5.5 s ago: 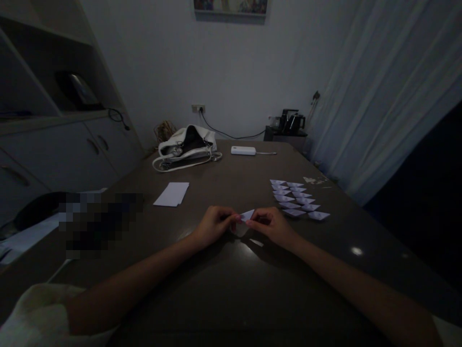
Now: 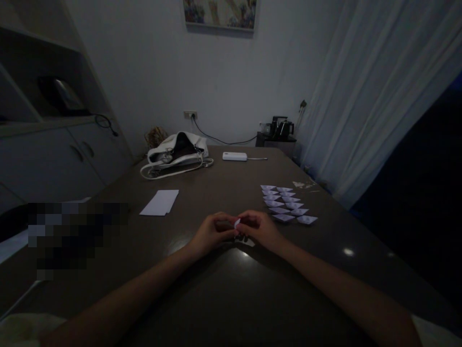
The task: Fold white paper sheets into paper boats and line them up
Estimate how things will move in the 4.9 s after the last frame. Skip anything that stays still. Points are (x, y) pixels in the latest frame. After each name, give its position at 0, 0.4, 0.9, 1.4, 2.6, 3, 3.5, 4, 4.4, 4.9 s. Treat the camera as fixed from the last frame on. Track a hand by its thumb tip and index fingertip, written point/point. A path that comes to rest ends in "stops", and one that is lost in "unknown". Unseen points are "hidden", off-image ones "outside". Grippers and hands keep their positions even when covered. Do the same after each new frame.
left hand: (242, 233)/(238, 224) (240, 230)/(239, 223) (239, 224)/(238, 221) (238, 223)/(238, 218) (238, 224)/(235, 224) (235, 221)/(233, 225) (237, 222)/(234, 224) stops
right hand: (235, 229)/(236, 224) (236, 227)/(234, 223) (236, 226)/(236, 221) (236, 224)/(237, 219) (234, 230)/(238, 223) (233, 230)/(238, 239) (236, 226)/(242, 236) (237, 227)/(242, 237) (235, 232)/(240, 239) (236, 229)/(240, 242)

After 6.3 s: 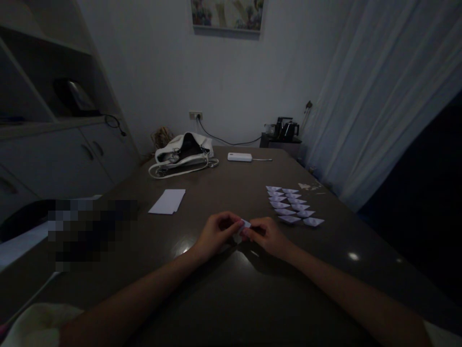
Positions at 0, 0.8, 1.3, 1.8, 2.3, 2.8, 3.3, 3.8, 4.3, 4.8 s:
folded white paper boat: (245, 226) (242, 227) (243, 225) (243, 221) (242, 215) (243, 220) stops
left hand: (245, 223)/(242, 225) (243, 226)/(242, 228) (242, 223)/(241, 224) (238, 218)/(238, 218) (234, 211)/(231, 213) (237, 214)/(233, 217) (245, 223)/(241, 221) (243, 221)/(240, 224) (244, 224)/(240, 229) (242, 221)/(239, 225)
right hand: (242, 230)/(245, 241) (244, 226)/(243, 226) (246, 222)/(246, 223) (250, 217)/(251, 219) (251, 214)/(253, 217) (245, 220)/(244, 220) (245, 221)/(247, 230) (243, 223)/(247, 233) stops

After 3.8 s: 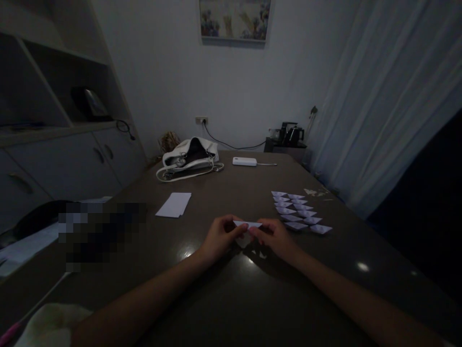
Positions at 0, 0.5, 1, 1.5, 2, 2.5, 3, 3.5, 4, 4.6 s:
left hand: (249, 225)/(245, 229) (250, 229)/(246, 234) (248, 225)/(244, 229) (249, 231)/(244, 237) (249, 224)/(247, 232) (251, 233)/(249, 230) (251, 232)/(247, 229) (253, 235)/(246, 231) (253, 237)/(247, 232) (254, 239)/(247, 236)
right hand: (249, 228)/(252, 238) (248, 231)/(251, 239) (249, 231)/(252, 238) (250, 231)/(251, 236) (252, 230)/(252, 236) (250, 229)/(248, 226) (251, 228)/(246, 226) (251, 230)/(247, 228) (250, 232)/(249, 230) (249, 232)/(249, 232)

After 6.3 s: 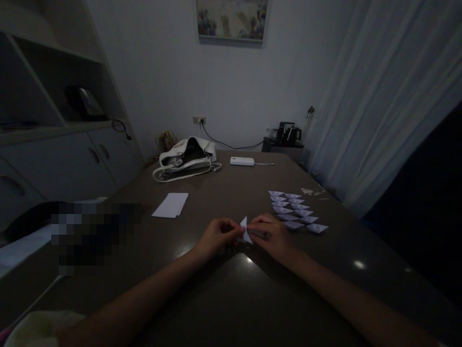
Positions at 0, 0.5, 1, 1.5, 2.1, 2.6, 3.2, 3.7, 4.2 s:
left hand: (247, 230)/(241, 235) (246, 231)/(243, 229) (244, 229)/(244, 227) (244, 227)/(246, 226) (245, 228)/(244, 232) (245, 228)/(248, 226) (247, 230)/(245, 235) stops

